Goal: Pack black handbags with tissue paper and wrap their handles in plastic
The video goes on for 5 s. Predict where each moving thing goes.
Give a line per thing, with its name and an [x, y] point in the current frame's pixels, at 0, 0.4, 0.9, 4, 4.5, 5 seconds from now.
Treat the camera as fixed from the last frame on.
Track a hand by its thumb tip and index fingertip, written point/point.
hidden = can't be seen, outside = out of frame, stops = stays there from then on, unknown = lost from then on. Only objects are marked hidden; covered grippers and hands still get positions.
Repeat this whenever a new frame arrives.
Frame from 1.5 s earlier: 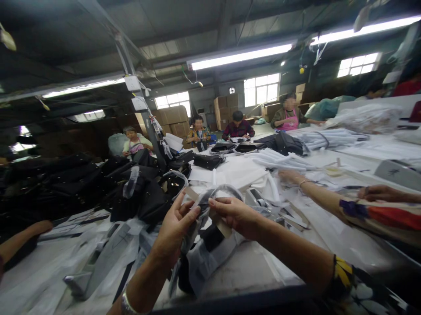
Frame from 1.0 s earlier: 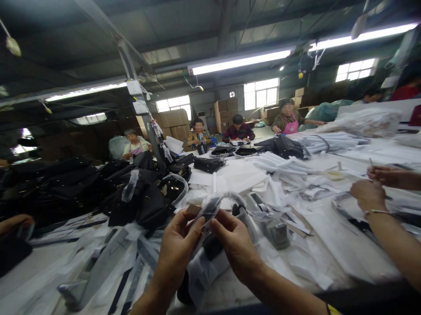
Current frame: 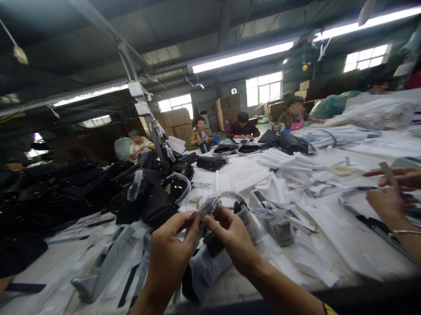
black handbag with plastic-wrapped buckle strap: [210, 249] [214, 247] [218, 244] hidden hidden [214, 236]
left hand: [201, 221]/[202, 214] [200, 224]/[201, 208] [207, 227]/[202, 207] unknown
right hand: [207, 218]/[205, 212] [204, 215]/[206, 209] [211, 217]/[208, 208] [285, 209]/[281, 214] [289, 225]/[290, 232] [267, 232]/[266, 234]

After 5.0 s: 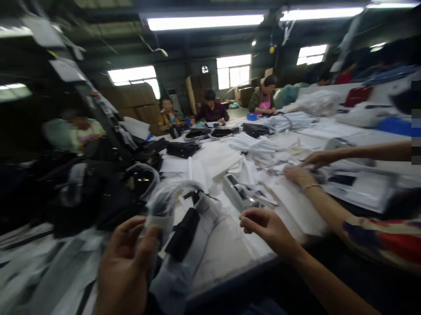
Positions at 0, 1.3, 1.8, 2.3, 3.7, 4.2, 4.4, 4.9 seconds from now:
black handbag with plastic-wrapped buckle strap: [181, 241] [180, 248] [177, 249] [176, 253] hidden hidden hidden [176, 229]
white paper strip: [157, 226] [173, 229] [171, 222] [152, 210] hidden hidden hidden hidden
left hand: [151, 226]/[141, 221] [172, 232]/[161, 224] [170, 229]/[158, 219] [137, 259]/[150, 241] unknown
right hand: [238, 220]/[237, 220] [180, 221]/[172, 230] [181, 222]/[182, 201] [157, 205]/[168, 185] [185, 191]/[184, 188] [176, 178]/[177, 176] [181, 157]/[181, 160] [189, 149]/[193, 153]

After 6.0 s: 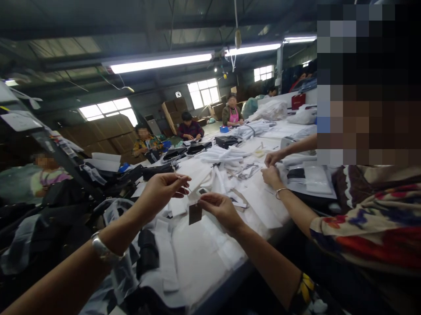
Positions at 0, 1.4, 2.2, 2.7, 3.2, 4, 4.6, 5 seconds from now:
brown hang tag with string: [195, 213] [226, 205] [234, 204] [244, 212] [240, 211] [237, 209] [203, 233] [185, 241]
left hand: [194, 178]/[191, 182] [222, 174]/[221, 173] [224, 172]/[224, 175] [226, 170]/[226, 173] [223, 170]/[226, 172] [224, 174]/[228, 173] [161, 205]/[168, 195] [118, 276]/[124, 273]
right hand: [199, 205]/[198, 201] [224, 207]/[228, 195] [242, 205]/[238, 204] [246, 210]/[240, 207] [253, 215]/[238, 207] [242, 218]/[236, 204] [188, 210]/[184, 214] [149, 257]/[151, 264]

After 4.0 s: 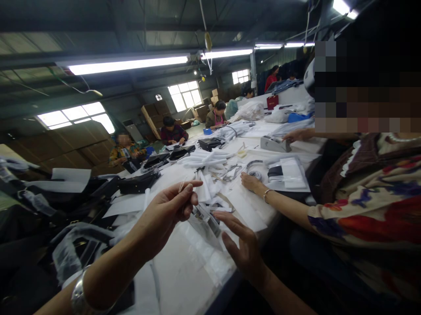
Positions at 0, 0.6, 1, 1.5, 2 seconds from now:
brown hang tag with string: [214, 223] [176, 260] [155, 273] [131, 288] [106, 304]
left hand: [196, 186]/[202, 183] [113, 239]/[129, 220] outside outside outside
right hand: [222, 230]/[214, 215] [157, 233]/[154, 238] [114, 297]/[118, 305] outside outside

